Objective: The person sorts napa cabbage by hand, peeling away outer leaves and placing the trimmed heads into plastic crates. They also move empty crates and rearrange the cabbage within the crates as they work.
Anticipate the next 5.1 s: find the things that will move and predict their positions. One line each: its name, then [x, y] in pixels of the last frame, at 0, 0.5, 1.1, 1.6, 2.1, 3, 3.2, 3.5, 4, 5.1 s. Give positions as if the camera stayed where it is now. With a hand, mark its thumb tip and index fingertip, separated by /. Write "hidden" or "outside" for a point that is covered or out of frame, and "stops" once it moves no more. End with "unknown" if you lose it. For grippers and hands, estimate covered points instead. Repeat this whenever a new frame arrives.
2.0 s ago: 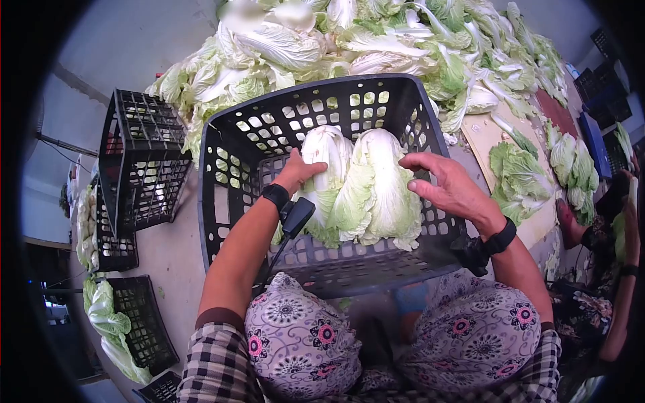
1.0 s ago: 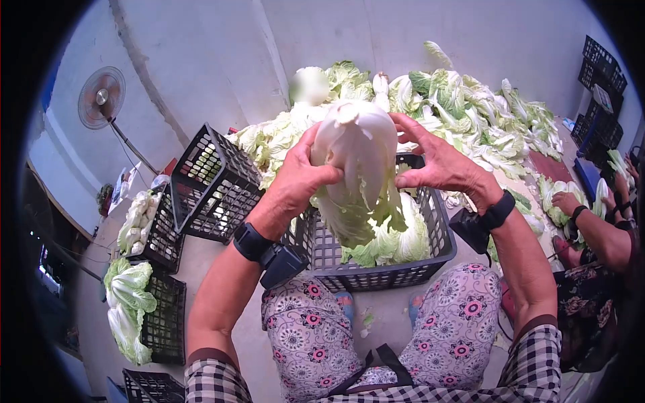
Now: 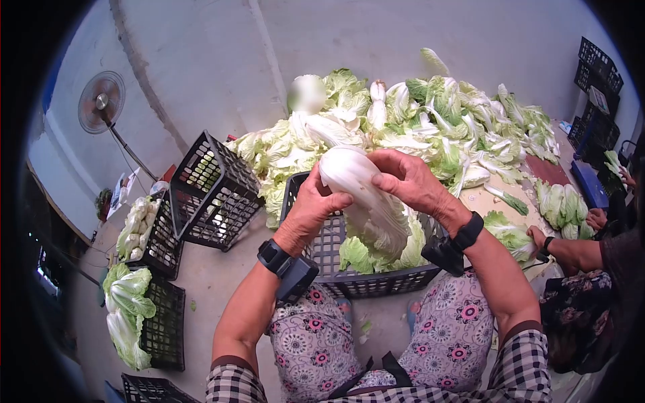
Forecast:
slender pale napa cabbage: [365, 196] [360, 206] [352, 209] [361, 216] [365, 224] [370, 231] [368, 232] [370, 234] [369, 235] [353, 240]
outer cabbage leaf: hidden [387, 200] [389, 193] [389, 206] [392, 214] [392, 220] [392, 221] [396, 223] [396, 222] [403, 227]
left hand: [354, 198]/[343, 158] [317, 173]/[330, 159] [312, 167]/[333, 161] [330, 172]/[346, 166] [341, 184]/[352, 170] [358, 197]/[364, 179] [351, 189]/[360, 177] [355, 194]/[366, 180] [352, 193]/[365, 182] [338, 203]/[351, 184]
right hand: [373, 177]/[370, 160] [384, 172]/[375, 162] [396, 163]/[394, 150] [388, 179]/[387, 173] [390, 187]/[376, 160] [389, 184]/[378, 172] [388, 182]/[379, 170] [386, 179]/[379, 171] [389, 173]/[387, 167] [380, 205]/[372, 188]

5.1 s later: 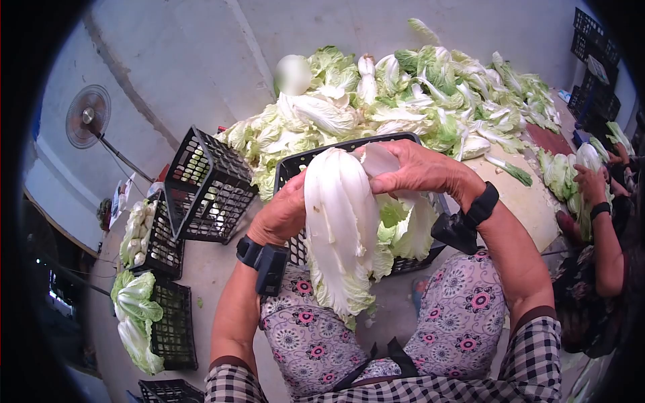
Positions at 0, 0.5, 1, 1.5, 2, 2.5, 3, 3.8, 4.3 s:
slender pale napa cabbage: [341, 227] [316, 197] [317, 200] [372, 152] [502, 161] [508, 202] [498, 200] stops
outer cabbage leaf: [403, 204] [402, 208] [384, 316] stops
left hand: [319, 187]/[335, 163] [273, 161]/[295, 148] [258, 163]/[294, 148] [275, 145]/[296, 133] [287, 161]/[300, 152] [315, 158]/[326, 151] [326, 172]/[336, 172] [369, 165]/[367, 166] [401, 193]/[379, 188]
right hand: [367, 185]/[358, 166] [388, 223]/[352, 197] [352, 191]/[345, 170] [382, 146]/[382, 102] [508, 152]/[508, 141] [513, 190]/[518, 188] [505, 174]/[508, 172] [408, 163]/[406, 161] [417, 175]/[413, 171]

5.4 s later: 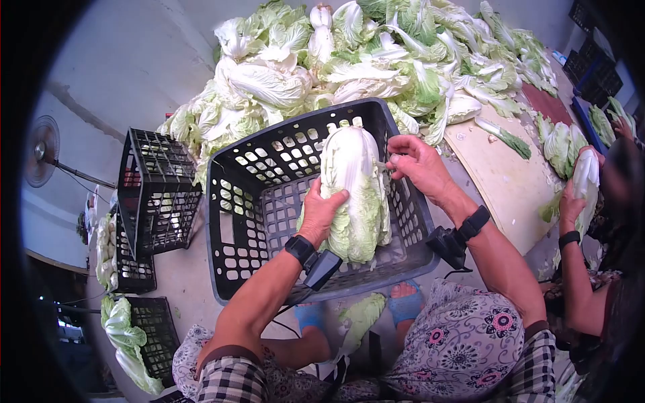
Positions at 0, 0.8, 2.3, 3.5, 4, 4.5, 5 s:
large napa cabbage: [354, 191] [133, 317] [236, 271] [222, 308] [210, 303] [203, 318] [219, 354]
left hand: [348, 194]/[336, 177] [180, 356]/[168, 150] [256, 290]/[206, 181] [185, 277]/[177, 192] [196, 290]/[158, 189] [174, 290]/[150, 201] [214, 352]/[160, 211]
right hand: [391, 158]/[388, 142] [178, 279]/outside [239, 241]/[264, 110] [212, 300]/[237, 169] [239, 305]/[221, 187] [209, 277]/[234, 154] [197, 300]/[222, 193]

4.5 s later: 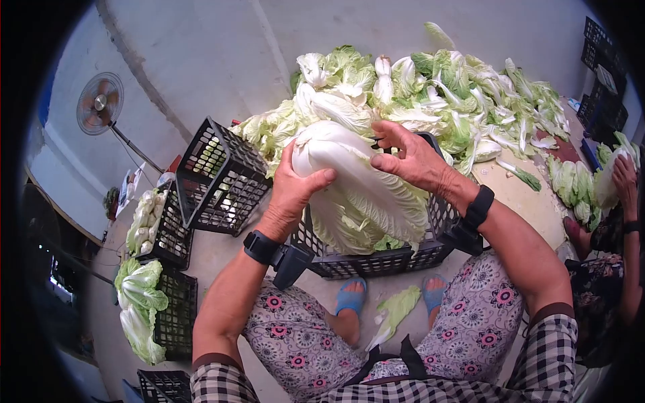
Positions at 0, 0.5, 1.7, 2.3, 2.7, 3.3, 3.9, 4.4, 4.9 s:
large napa cabbage: [358, 186] [372, 193] [360, 182] [357, 160] [367, 169] [342, 163] [347, 165] [438, 95] [512, 173]
left hand: [337, 173]/[308, 138] [362, 203]/[337, 136] [349, 165]/[312, 120] [341, 166]/[329, 142] [341, 158]/[335, 136] [285, 142]/[314, 138] [285, 135]/[321, 136] [288, 153]/[303, 149] [300, 163]/[308, 160]
right hand: [371, 163]/[377, 126] [393, 147]/[373, 139] [361, 187]/[372, 123] [371, 170]/[386, 88] [409, 165]/[374, 113] [374, 178]/[369, 131] [380, 170]/[365, 126] [467, 92]/[462, 82] [519, 175]/[520, 168]

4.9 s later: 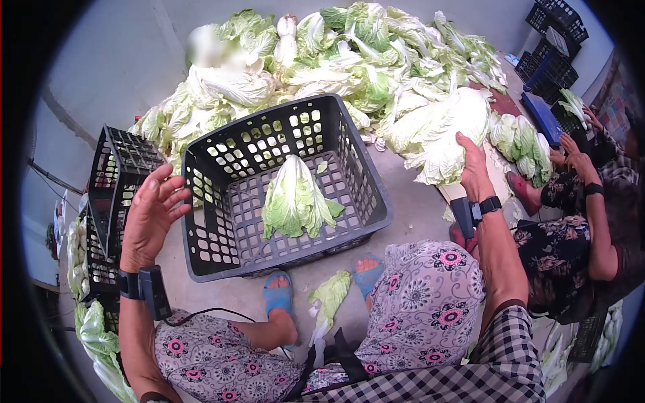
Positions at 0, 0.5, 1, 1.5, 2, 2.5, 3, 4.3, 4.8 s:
large napa cabbage: [443, 133] [593, 149] stops
small leafy green napa cabbage: [296, 199] [296, 199] [296, 199] [296, 199] [296, 199] [296, 199] [295, 196] [545, 144] [273, 362]
black plastic crate: [282, 189] [282, 189] [282, 189] [283, 189] [284, 184] [284, 200] [286, 204] [275, 178] [275, 178]
left hand: [153, 180]/[170, 167] [154, 177]/[168, 168] [122, 176]/[133, 167] [202, 244]/[196, 232] [202, 260]/[194, 242] [204, 290]/[191, 266] [204, 286]/[192, 263] [123, 287]/[123, 258] outside/[243, 340]
right hand: [454, 136]/[453, 126] [467, 160]/[476, 163] [399, 148]/[396, 143] [339, 146]/[340, 132] [302, 129]/[306, 110] [285, 169]/[301, 149] [289, 182]/[312, 165] [570, 156]/[563, 71] [284, 386]/[226, 296]

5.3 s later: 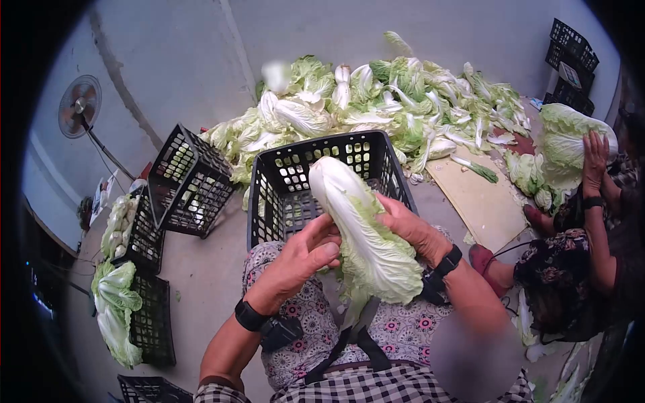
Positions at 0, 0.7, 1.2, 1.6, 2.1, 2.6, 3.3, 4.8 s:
small leafy green napa cabbage: [365, 232] [345, 212] [339, 234] [329, 229] [332, 224] [336, 231] [317, 221] [323, 202]
left hand: [338, 247]/[340, 218] [323, 216]/[321, 199] [298, 207]/[313, 204] [288, 201]/[317, 198] [293, 201]/[313, 200] [303, 208]/[311, 201] [308, 219]/[292, 192] [301, 201]/[320, 192]
right hand: [370, 217]/[354, 196] [375, 191]/[359, 186] [366, 212]/[357, 208] [364, 208]/[356, 204] [350, 242]/[351, 196] [372, 198]/[358, 196] [368, 193]/[363, 183] [340, 228]/[334, 199]

